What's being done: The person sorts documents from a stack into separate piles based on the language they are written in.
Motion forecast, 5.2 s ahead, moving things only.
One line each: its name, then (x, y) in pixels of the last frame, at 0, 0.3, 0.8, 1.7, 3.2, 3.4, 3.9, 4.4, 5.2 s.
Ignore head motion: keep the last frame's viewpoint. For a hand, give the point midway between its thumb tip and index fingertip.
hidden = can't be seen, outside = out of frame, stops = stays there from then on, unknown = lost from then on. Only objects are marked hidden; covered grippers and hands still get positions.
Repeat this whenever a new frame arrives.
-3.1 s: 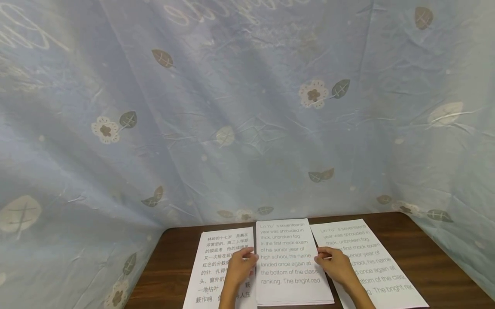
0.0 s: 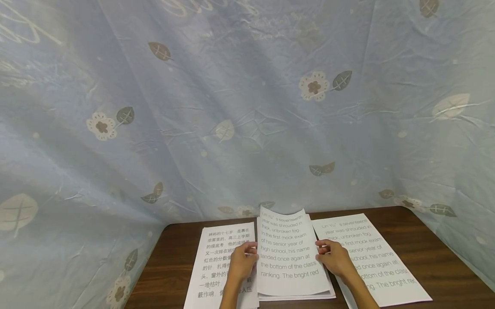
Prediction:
white sheet with English text: (288, 251) (288, 251) (293, 251) (321, 252) (361, 252) (362, 252) (361, 253) stops
left hand: (257, 248) (257, 249) (262, 249) (289, 251) (330, 252) (329, 253) (328, 254) (330, 255) (320, 252)
right hand: (315, 249) (314, 250) (319, 249) (349, 248) (391, 246) (392, 249) (391, 252) (391, 251) (383, 246)

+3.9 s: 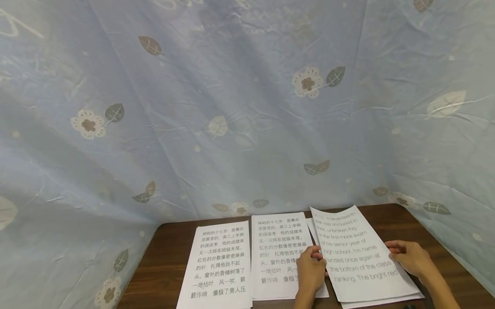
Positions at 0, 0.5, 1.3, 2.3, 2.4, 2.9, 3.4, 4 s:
left hand: (323, 253) (324, 254) (314, 250) (259, 245) (254, 246) (245, 247) (249, 249) (251, 251)
right hand: (385, 249) (385, 249) (378, 243) (321, 242) (318, 241) (312, 243) (314, 245) (314, 249)

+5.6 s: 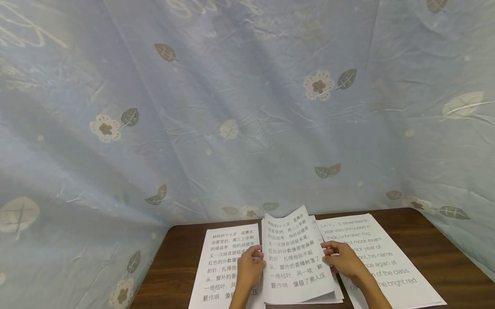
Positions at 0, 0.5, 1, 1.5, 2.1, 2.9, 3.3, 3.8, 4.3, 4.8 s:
white sheet with Chinese text: (294, 254) (293, 250) (293, 251) (286, 253) (268, 256) (233, 261) stops
left hand: (262, 252) (261, 252) (261, 252) (254, 250) (236, 255) (203, 263) (198, 264) stops
right hand: (320, 251) (322, 250) (321, 250) (314, 253) (298, 256) (262, 260) (256, 259) (258, 260) (259, 259) (262, 257)

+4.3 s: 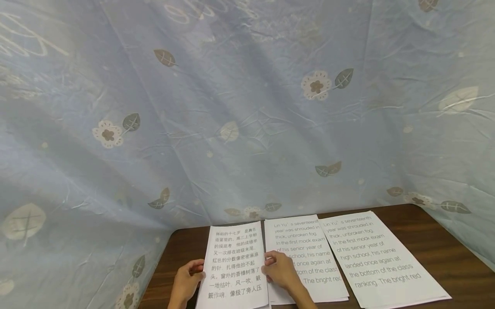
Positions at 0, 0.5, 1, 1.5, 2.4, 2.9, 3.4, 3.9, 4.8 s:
left hand: (204, 266) (203, 263) (212, 262) (220, 259) (252, 247) (268, 247) (267, 252) (268, 254) (264, 248)
right hand: (262, 260) (265, 258) (266, 258) (299, 250) (330, 250) (329, 251) (327, 253) (325, 252) (325, 247)

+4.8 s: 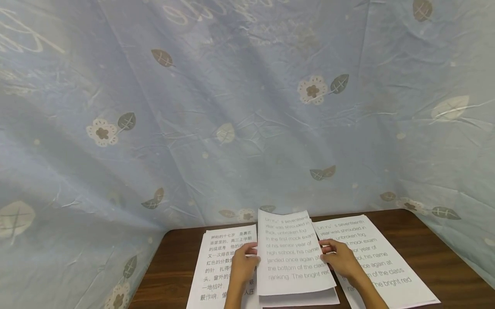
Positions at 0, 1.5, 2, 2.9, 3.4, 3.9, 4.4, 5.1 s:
white sheet with English text: (289, 250) (289, 249) (289, 249) (304, 251) (330, 250) (357, 251) (365, 252) (364, 257)
left hand: (258, 250) (256, 248) (256, 248) (271, 249) (295, 247) (322, 249) (331, 248) (328, 252)
right hand: (318, 249) (318, 249) (318, 248) (332, 245) (359, 246) (388, 248) (397, 247) (397, 251)

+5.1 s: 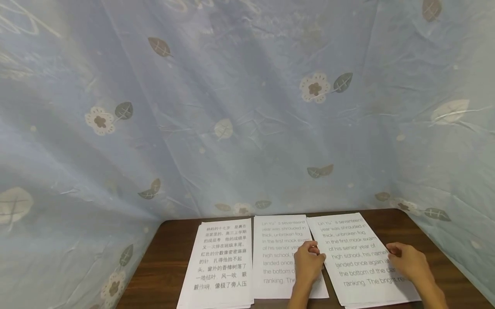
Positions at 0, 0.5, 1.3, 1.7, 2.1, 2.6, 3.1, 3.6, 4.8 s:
left hand: (320, 248) (295, 246) (262, 244) (256, 244) (252, 246) (253, 247) (253, 250) (255, 253) (251, 250)
right hand: (387, 250) (359, 243) (327, 248) (327, 246) (324, 249) (320, 250) (315, 253) (313, 256) (311, 251)

